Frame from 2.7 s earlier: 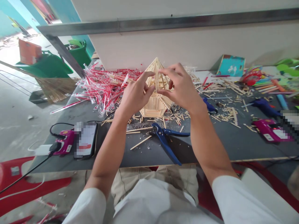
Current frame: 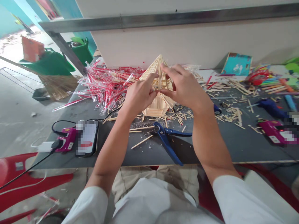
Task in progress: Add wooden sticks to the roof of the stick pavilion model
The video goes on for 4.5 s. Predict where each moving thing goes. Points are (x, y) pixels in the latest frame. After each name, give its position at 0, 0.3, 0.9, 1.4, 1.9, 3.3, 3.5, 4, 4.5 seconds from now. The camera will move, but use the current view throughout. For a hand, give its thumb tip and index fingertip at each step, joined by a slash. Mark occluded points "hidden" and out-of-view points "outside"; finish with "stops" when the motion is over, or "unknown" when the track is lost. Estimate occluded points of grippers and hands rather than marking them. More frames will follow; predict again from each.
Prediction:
right hand: (158, 91)/(158, 64) (158, 92)/(158, 64) (161, 89)/(157, 64) (161, 90)/(157, 64) (161, 91)/(158, 66) (162, 68)/(159, 63) stops

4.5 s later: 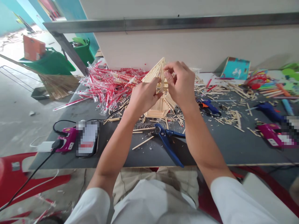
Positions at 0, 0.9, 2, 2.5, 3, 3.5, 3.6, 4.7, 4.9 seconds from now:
left hand: (158, 94)/(160, 82) (161, 94)/(161, 85) (158, 94)/(160, 84) (157, 94)/(161, 82) (159, 95)/(163, 89) (161, 97)/(163, 90) (161, 97)/(163, 90) (162, 86)/(161, 88) (161, 86)/(161, 89)
right hand: (166, 72)/(162, 66) (162, 69)/(166, 82) (161, 94)/(162, 76) (162, 89)/(159, 76) (164, 89)/(158, 77) (163, 88)/(158, 78) (162, 88)/(158, 78) (168, 72)/(168, 79) (166, 71)/(169, 84)

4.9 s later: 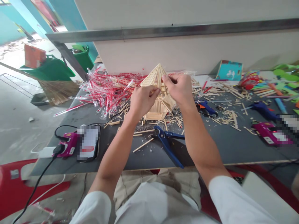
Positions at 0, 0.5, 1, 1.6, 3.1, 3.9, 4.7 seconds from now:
left hand: (159, 90)/(159, 93) (159, 90)/(159, 94) (159, 90)/(159, 93) (158, 90)/(158, 93) (159, 90)/(157, 95) (155, 88)/(154, 91) (110, 74)/(115, 84)
right hand: (163, 76)/(166, 88) (159, 74)/(163, 86) (158, 73)/(164, 87) (162, 80)/(163, 85) (162, 82)/(163, 87) (164, 82)/(164, 85) (197, 72)/(190, 72)

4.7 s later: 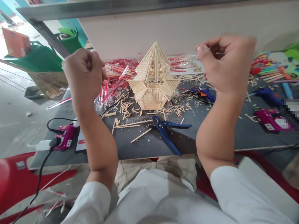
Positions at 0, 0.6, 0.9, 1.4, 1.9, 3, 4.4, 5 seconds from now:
thin wooden stick: (141, 136) (141, 136) (141, 136) (131, 135) (165, 70) (165, 90) (160, 70) (161, 73)
left hand: (96, 55)/(103, 68) (113, 72)/(111, 74) (118, 74)/(114, 80) (127, 77)/(121, 84) (155, 82)/(151, 90) (160, 73)/(156, 82) (164, 81)/(160, 87) (161, 90)/(161, 97)
right hand: (201, 47)/(193, 49) (149, 116)/(149, 119) (149, 128)/(146, 125) (142, 132)/(141, 133) (161, 82)/(164, 82) (155, 84)/(161, 92) (159, 68)/(162, 71) (163, 65)/(167, 68)

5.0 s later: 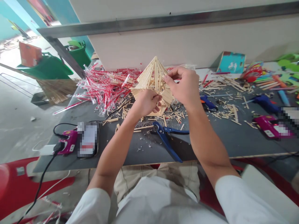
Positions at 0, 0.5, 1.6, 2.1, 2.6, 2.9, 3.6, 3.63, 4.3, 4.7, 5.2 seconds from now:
thin wooden stick: (160, 84) (159, 84) (158, 85) (157, 83) (157, 84) (159, 90) (158, 85) stops
left hand: (161, 98)/(161, 105) (161, 96)/(161, 105) (163, 95)/(162, 100) (161, 95)/(162, 99) (159, 94)/(162, 96) (160, 92)/(165, 92) (159, 92)/(164, 92) stops
right hand: (162, 77)/(166, 79) (159, 78)/(163, 75) (156, 76)/(161, 71) (158, 79)/(165, 74) (159, 79)/(165, 75) (159, 80)/(165, 75) (156, 78)/(163, 71) stops

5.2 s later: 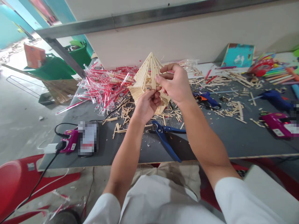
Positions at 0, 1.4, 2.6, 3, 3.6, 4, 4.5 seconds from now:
thin wooden stick: (155, 82) (157, 86) (158, 117) stops
left hand: (156, 89)/(160, 89) (158, 93)/(159, 94) (155, 119)/(158, 119) (154, 117)/(156, 117) (156, 118)/(157, 120) stops
right hand: (151, 75)/(159, 69) (167, 65)/(171, 68) (159, 123)/(156, 121) (165, 118)/(163, 117) (160, 118)/(158, 120) (161, 118)/(155, 116) (161, 117)/(157, 116)

